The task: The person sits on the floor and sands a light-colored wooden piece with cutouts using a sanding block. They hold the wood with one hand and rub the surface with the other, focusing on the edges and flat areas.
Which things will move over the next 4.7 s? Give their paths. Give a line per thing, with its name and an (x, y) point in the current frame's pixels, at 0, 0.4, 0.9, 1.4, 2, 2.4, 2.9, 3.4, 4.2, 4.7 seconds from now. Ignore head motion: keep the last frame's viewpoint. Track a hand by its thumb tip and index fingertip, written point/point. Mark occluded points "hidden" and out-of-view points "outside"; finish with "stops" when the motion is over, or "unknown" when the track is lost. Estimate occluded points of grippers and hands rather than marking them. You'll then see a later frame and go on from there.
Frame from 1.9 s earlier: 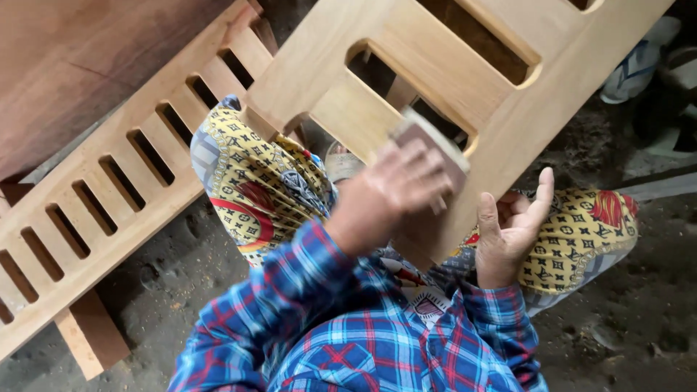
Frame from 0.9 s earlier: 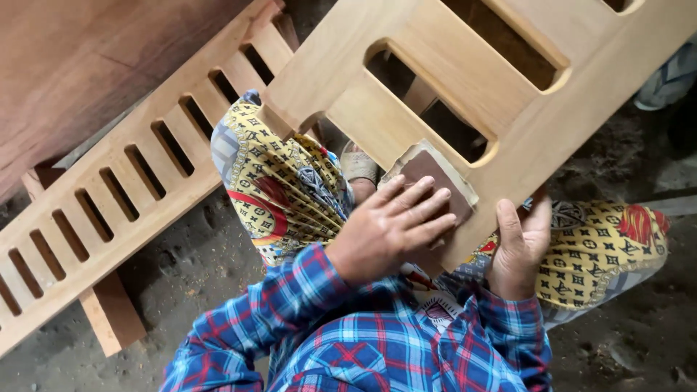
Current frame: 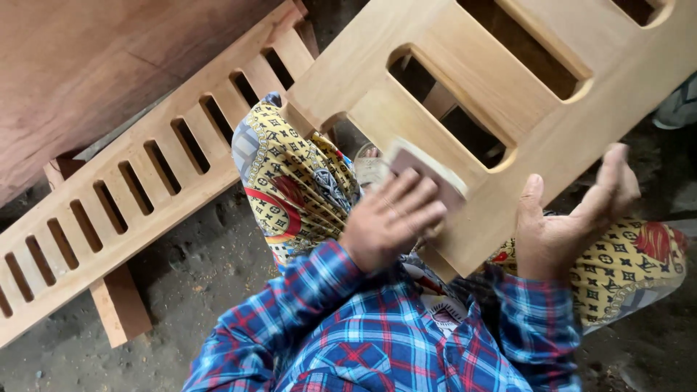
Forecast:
light wooden panel with three slots: (516, 44) (516, 43) (518, 51) (519, 41) (528, 42) (538, 47) (537, 50) (537, 51) (541, 52) (538, 57)
brown sandpaper sanding block: (423, 182) (372, 130) (375, 105) (424, 148) (389, 93) (460, 144) (463, 155) (466, 185) (392, 100) (398, 107)
left hand: (430, 226)/(438, 204) (401, 170)/(404, 149) (407, 140)/(408, 121) (444, 189)/(455, 166) (418, 142)/(434, 120) (478, 183)/(489, 176) (492, 197)/(502, 180) (480, 234)/(496, 207) (418, 145)/(430, 122) (422, 151)/(434, 129)
right hand: (538, 180)/(610, 151) (518, 177)/(503, 157) (520, 178)/(507, 162) (514, 175)/(503, 159) (525, 175)/(516, 157) (535, 179)/(525, 161) (536, 180)/(525, 162) (534, 181)/(525, 165) (540, 185)/(527, 166) (538, 186)/(526, 167)

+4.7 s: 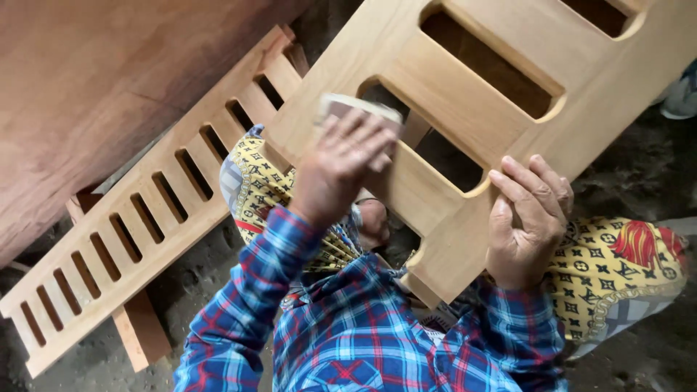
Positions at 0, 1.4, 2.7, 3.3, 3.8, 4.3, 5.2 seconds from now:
light wooden panel with three slots: (489, 62) (486, 58) (503, 58) (500, 57) (500, 50) (478, 56) (478, 68)
brown sandpaper sanding block: (358, 124) (414, 213) (470, 96) (461, 74) (490, 102) (382, 120) (375, 73)
left hand: (388, 164)/(397, 142) (438, 266)/(449, 236) (471, 129)/(505, 114) (471, 112)/(497, 90) (493, 144)/(522, 122) (404, 151)/(418, 125) (399, 106)/(418, 81)
right hand: (506, 191)/(492, 173) (500, 191)/(487, 172) (545, 193)/(546, 169) (543, 187)/(542, 166) (544, 184)/(544, 164) (587, 152)/(640, 129) (501, 184)/(506, 174)

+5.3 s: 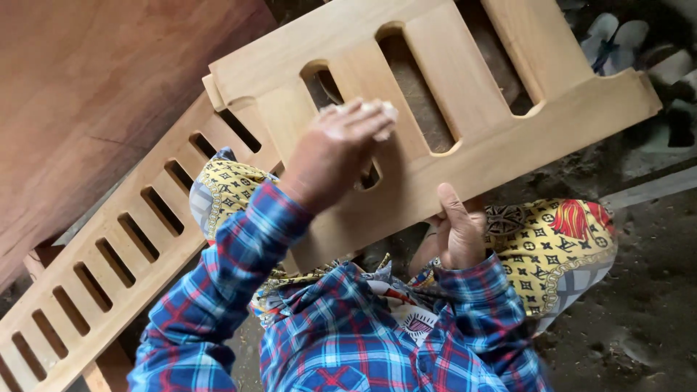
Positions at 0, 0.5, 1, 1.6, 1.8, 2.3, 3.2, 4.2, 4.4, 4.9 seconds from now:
light wooden panel with three slots: (417, 90) (415, 103) (416, 114) (412, 121) (414, 124) (421, 109) (430, 103) (428, 78) (427, 78) (404, 72)
brown sandpaper sanding block: (359, 118) (336, 74) (359, 105) (340, 104) (362, 136) (357, 93) (297, 177) (280, 123) (285, 129) (365, 185)
left hand: (373, 150)/(393, 120) (364, 92)/(373, 67) (381, 121)/(395, 103) (371, 125)/(381, 105) (394, 154)/(405, 130) (381, 113)/(398, 88) (301, 197)/(308, 171) (295, 137)/(297, 113) (299, 148)/(302, 122) (353, 201)/(353, 181)
right hand: (446, 190)/(452, 180) (439, 206)/(458, 178) (435, 221)/(454, 189) (423, 227)/(442, 203) (425, 224)/(444, 201) (447, 212)/(438, 199) (443, 209)/(413, 206) (410, 196)/(378, 218) (399, 200)/(393, 194) (376, 191)/(375, 175)

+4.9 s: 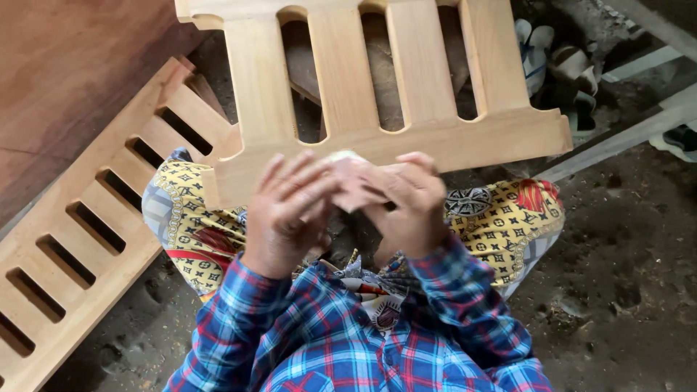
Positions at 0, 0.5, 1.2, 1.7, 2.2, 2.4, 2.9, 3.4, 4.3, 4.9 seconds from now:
brown sandpaper sanding block: (348, 181) (352, 172) (438, 158) (553, 141) (423, 166) (420, 170) (401, 172) (447, 165) (482, 166) (404, 173)
left hand: (336, 198)/(337, 178) (299, 168)/(285, 144) (288, 161)/(284, 140) (305, 169)/(290, 133) (374, 206)/(374, 172) (308, 177)/(302, 144) (283, 163)/(270, 133) stops
right hand: (360, 186)/(360, 170) (323, 200)/(321, 179) (403, 173)/(408, 154) (527, 141)/(538, 130) (405, 193)/(407, 155) (410, 209)/(401, 162) (383, 196)/(384, 183) (424, 169)/(419, 185) (465, 167)/(454, 172) (381, 177)/(385, 171)

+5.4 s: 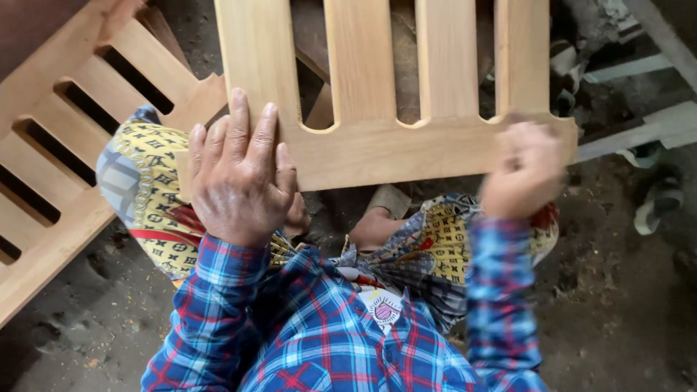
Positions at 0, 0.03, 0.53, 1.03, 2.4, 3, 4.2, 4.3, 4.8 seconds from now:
brown sandpaper sanding block: (531, 137) (503, 142) (559, 133) (429, 159) (424, 173) (376, 189) (529, 157) (442, 161) (554, 121)
right hand: (512, 126)/(502, 133) (485, 130)/(474, 134) (550, 133)/(543, 129) (413, 167)/(415, 155) (404, 176)/(407, 177) (348, 188)/(355, 185) (518, 145)/(503, 152) (430, 164)/(410, 171) (547, 117)/(544, 117)

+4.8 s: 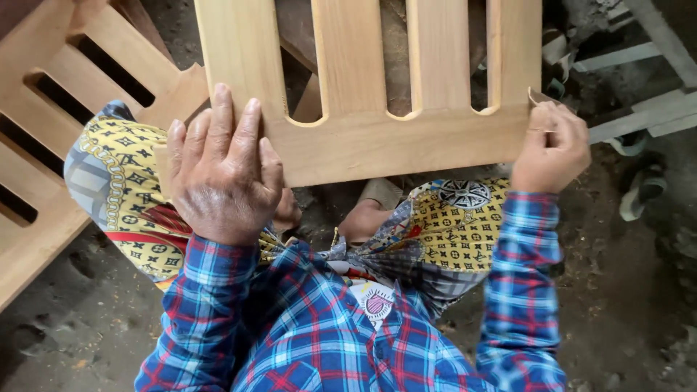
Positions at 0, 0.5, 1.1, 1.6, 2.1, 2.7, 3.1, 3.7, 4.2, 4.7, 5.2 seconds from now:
light wooden panel with three slots: (395, 46) (398, 51) (398, 54) (395, 59) (394, 58) (394, 64) (397, 67) (397, 68) (392, 56) (392, 61) (394, 68)
brown sandpaper sanding block: (547, 112) (466, 138) (398, 168) (444, 165) (552, 137) (548, 145) (401, 183) (434, 168) (556, 124) (448, 134) (356, 173)
right hand: (539, 108)/(537, 109) (456, 139)/(437, 142) (386, 181)/(381, 173) (430, 168)/(420, 179) (542, 136)/(540, 138) (545, 144)/(538, 141) (386, 193)/(384, 181) (424, 173)/(402, 181) (550, 125)/(544, 127) (428, 135)/(417, 137) (349, 177)/(351, 173)

